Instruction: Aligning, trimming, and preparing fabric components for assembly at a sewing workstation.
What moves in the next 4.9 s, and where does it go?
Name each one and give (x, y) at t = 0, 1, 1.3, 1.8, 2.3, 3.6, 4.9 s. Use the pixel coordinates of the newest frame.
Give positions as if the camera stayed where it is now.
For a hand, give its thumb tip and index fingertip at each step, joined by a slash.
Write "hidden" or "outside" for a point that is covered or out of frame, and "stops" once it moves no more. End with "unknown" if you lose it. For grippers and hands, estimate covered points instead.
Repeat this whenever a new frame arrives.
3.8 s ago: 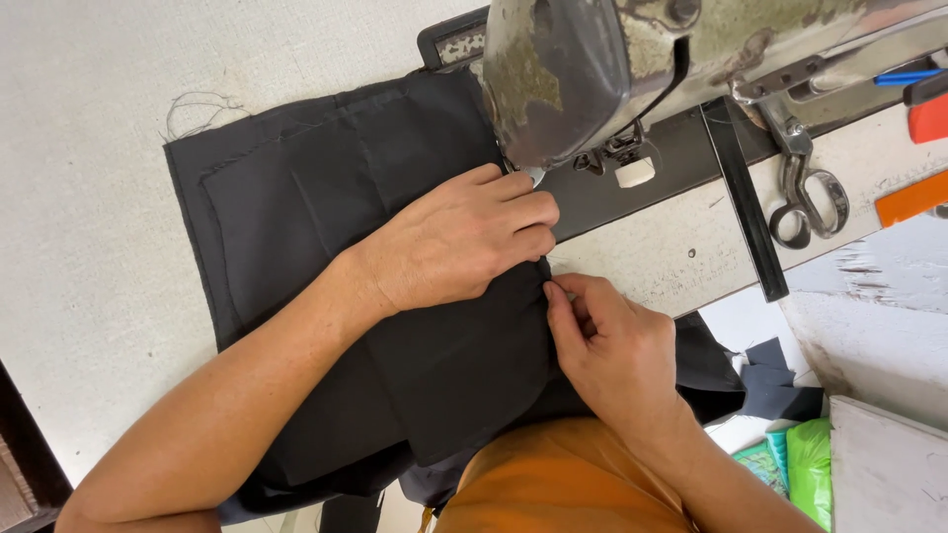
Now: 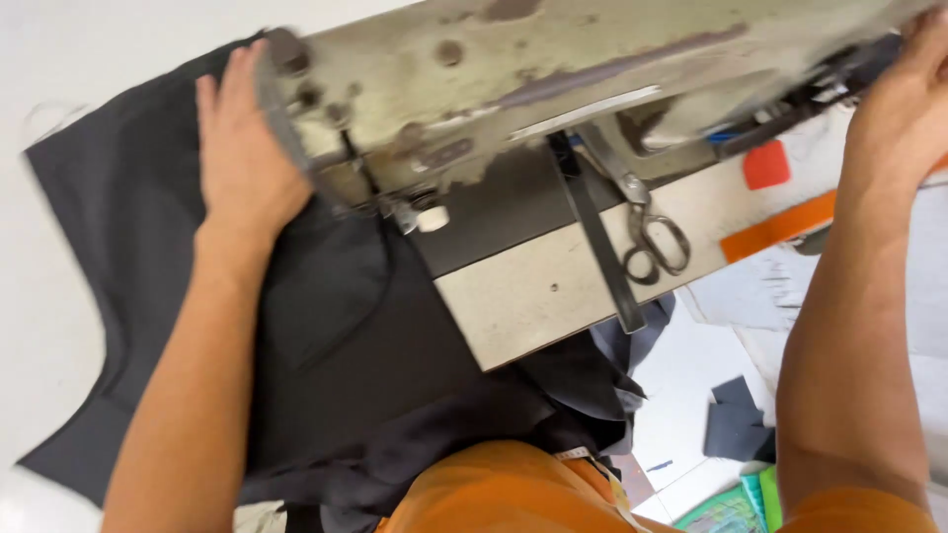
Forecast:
black trouser panel with pocket: (252, 281) (190, 372) (188, 371) (199, 427) (188, 434) (195, 442) (191, 407)
large metal tailor's scissors: (637, 200) (423, 387) (412, 379) (424, 362) (416, 331) (412, 346) (456, 409)
left hand: (320, 121)/(292, 51) (247, 287)/(180, 241) (248, 287)/(180, 241) (296, 429)/(275, 360) (299, 465)/(288, 398) (286, 402)/(263, 367) (220, 365)/(162, 334)
right hand: (941, 28)/(895, 42) (474, 408)/(448, 359) (465, 399)/(437, 354) (489, 379)/(457, 337) (494, 360)/(450, 312) (506, 364)/(459, 328) (342, 405)/(346, 366)

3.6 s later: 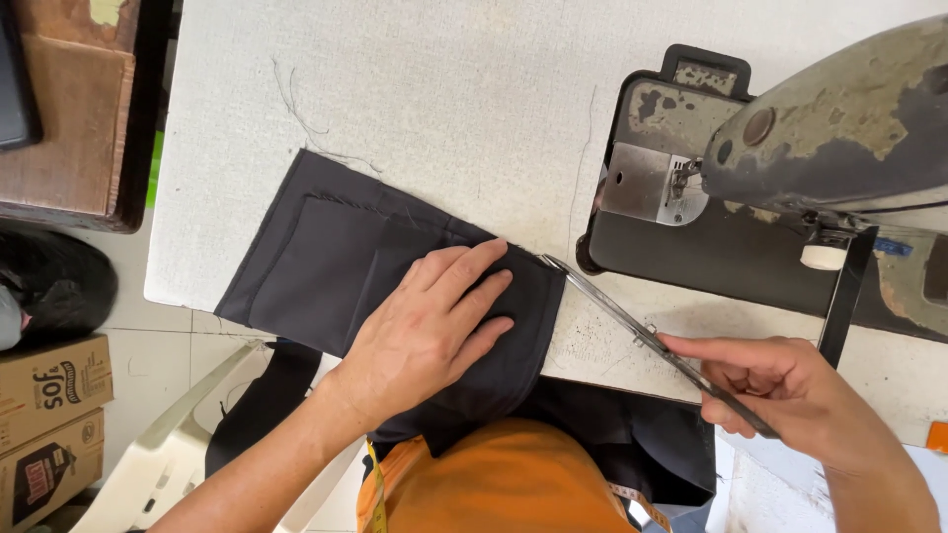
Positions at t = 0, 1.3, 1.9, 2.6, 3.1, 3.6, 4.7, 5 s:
black trouser panel with pocket: (407, 303) (407, 256) (408, 253) (431, 251) (459, 232) (475, 249) (469, 237) (484, 254)
large metal tailor's scissors: (652, 341) outside outside outside outside (946, 357) (741, 383) (796, 420)
left hand: (511, 320)/(507, 273) (462, 244)/(432, 180) (464, 241)/(434, 177) (497, 224)/(473, 150) (554, 214)/(557, 169) (628, 278)/(621, 289) (609, 290)/(595, 290) (592, 388)/(594, 379)
right hand: (703, 406)/(665, 341) (552, 352)/(576, 320) (587, 360)/(598, 335) (599, 342)/(599, 350) (842, 353)/(872, 334) (883, 262)/(919, 255) (645, 294)/(658, 289) (717, 355)/(716, 342)

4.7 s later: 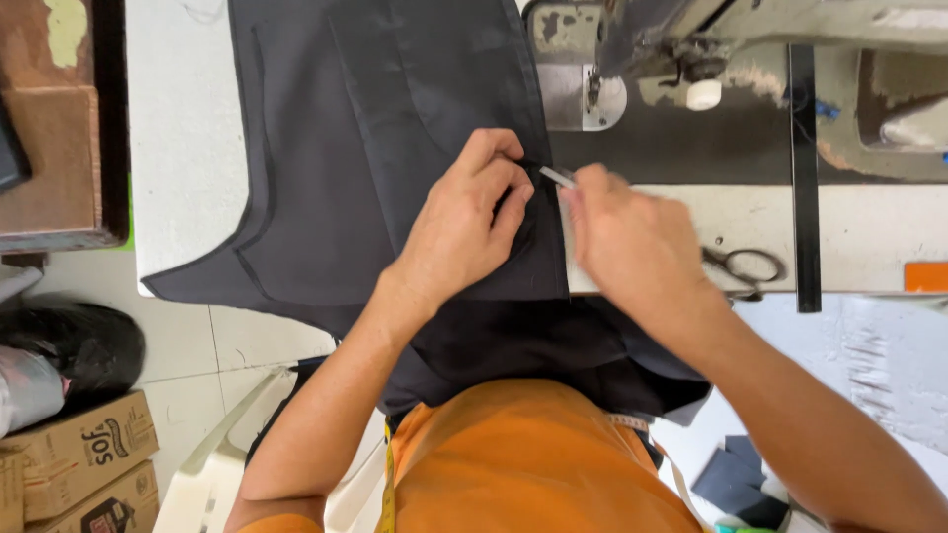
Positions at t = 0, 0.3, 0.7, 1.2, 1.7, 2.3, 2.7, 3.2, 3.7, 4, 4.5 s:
black trouser panel with pocket: (393, 163) (403, 170) (408, 184) (395, 192) (441, 268) (467, 259) (467, 295) (486, 140) hidden hidden hidden
large metal tailor's scissors: (659, 234) (720, 258) (705, 275) (839, 179) (869, 196) stops
plain black trouser panel: hidden hidden hidden hidden hidden hidden hidden (444, 364) (464, 389) (483, 248) (468, 169)
left hand: (529, 184)/(521, 191) (538, 281)/(538, 273) (496, 303)/(506, 326) (434, 121)/(418, 80) (482, 233)/(483, 172) (452, 181)/(414, 114) (574, 211)/(559, 183) unknown
right hand: (576, 192)/(591, 188) (649, 228)/(651, 220) (634, 262)/(641, 255) (797, 165)/(801, 132) (486, 258)/(472, 189) (813, 236)/(818, 203) (628, 282)/(671, 215) (779, 356)/(783, 320) unknown

